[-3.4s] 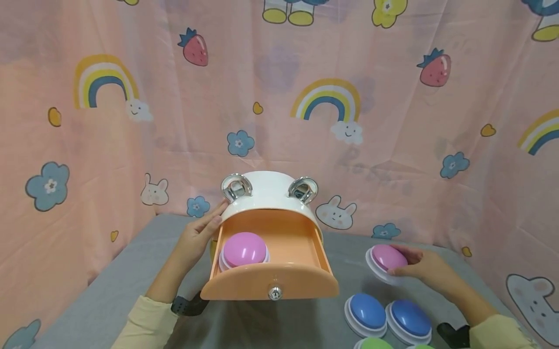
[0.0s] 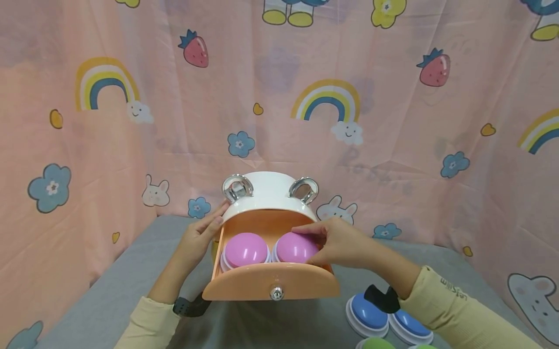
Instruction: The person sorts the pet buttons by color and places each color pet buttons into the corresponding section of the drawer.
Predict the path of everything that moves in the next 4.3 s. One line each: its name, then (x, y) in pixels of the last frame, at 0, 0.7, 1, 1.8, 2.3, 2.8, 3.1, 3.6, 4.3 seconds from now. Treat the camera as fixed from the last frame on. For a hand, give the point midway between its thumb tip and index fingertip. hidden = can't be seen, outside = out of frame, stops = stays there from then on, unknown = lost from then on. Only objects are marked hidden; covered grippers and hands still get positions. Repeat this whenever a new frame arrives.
orange drawer: (273, 275) (273, 275) (273, 275) (273, 275) (273, 275) (273, 275) (273, 274) (274, 267) (272, 249)
right hand: (303, 247) (303, 248) (311, 234) (304, 303) (291, 312) (280, 303) (279, 296) (279, 284) (277, 261)

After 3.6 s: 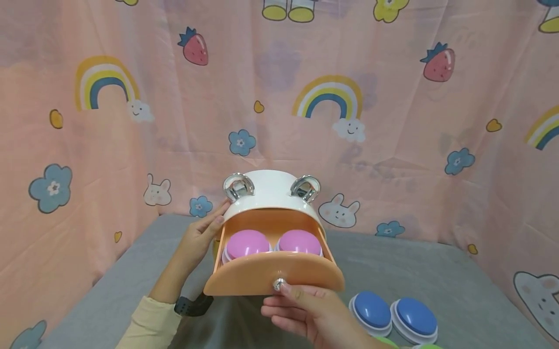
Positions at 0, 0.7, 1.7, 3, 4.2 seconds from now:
orange drawer: (275, 267) (274, 248) (271, 230) stops
yellow drawer: hidden (249, 259) (249, 259) (249, 259) (264, 256)
right hand: (281, 284) (278, 261) (276, 240) (275, 239) (276, 258)

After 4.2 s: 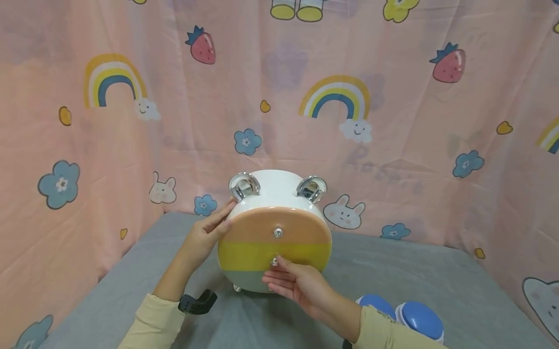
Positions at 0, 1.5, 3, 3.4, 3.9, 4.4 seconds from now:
yellow drawer: (269, 256) (276, 270) (278, 286) (277, 290) (277, 296) (278, 297)
right hand: (280, 258) (281, 284) (282, 315) (280, 326) (281, 340) (298, 348)

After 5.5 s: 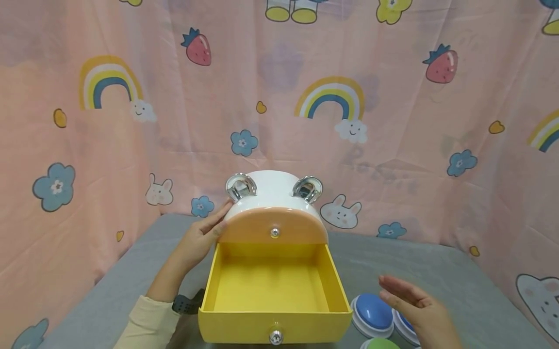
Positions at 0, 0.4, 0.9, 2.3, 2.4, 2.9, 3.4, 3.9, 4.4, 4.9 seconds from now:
blue pet button: (372, 314) (372, 314) (372, 315) (371, 294) (372, 284) (359, 249) (327, 252) (296, 258) (273, 265) (249, 274)
right hand: (386, 279) (381, 289) (377, 298) (379, 282) (380, 272) (372, 239) (338, 239) (305, 245) (280, 253) (258, 262)

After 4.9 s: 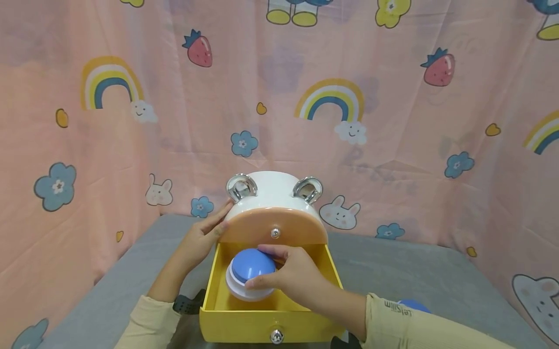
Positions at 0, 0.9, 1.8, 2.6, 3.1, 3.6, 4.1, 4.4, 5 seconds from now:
blue pet button: (251, 273) (240, 284) (238, 290) stops
right hand: (259, 261) (247, 274) (246, 283) (267, 269) (320, 255) (369, 261) (397, 269) (409, 271) (429, 281)

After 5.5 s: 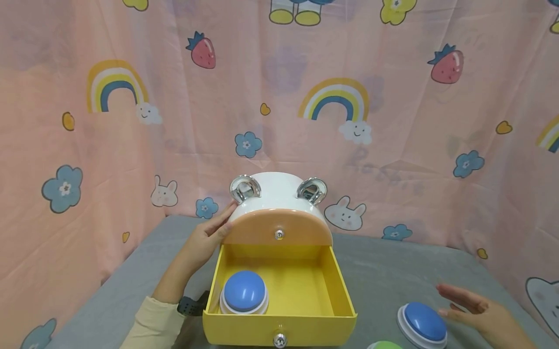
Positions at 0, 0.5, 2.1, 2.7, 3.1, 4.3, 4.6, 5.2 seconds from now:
blue pet button: (423, 325) (423, 325) (419, 318) (397, 281) (374, 263) (303, 272) (298, 276) (295, 286)
right hand: (441, 293) (434, 308) (426, 307) (414, 270) (394, 255) (314, 263) (306, 269) (299, 282)

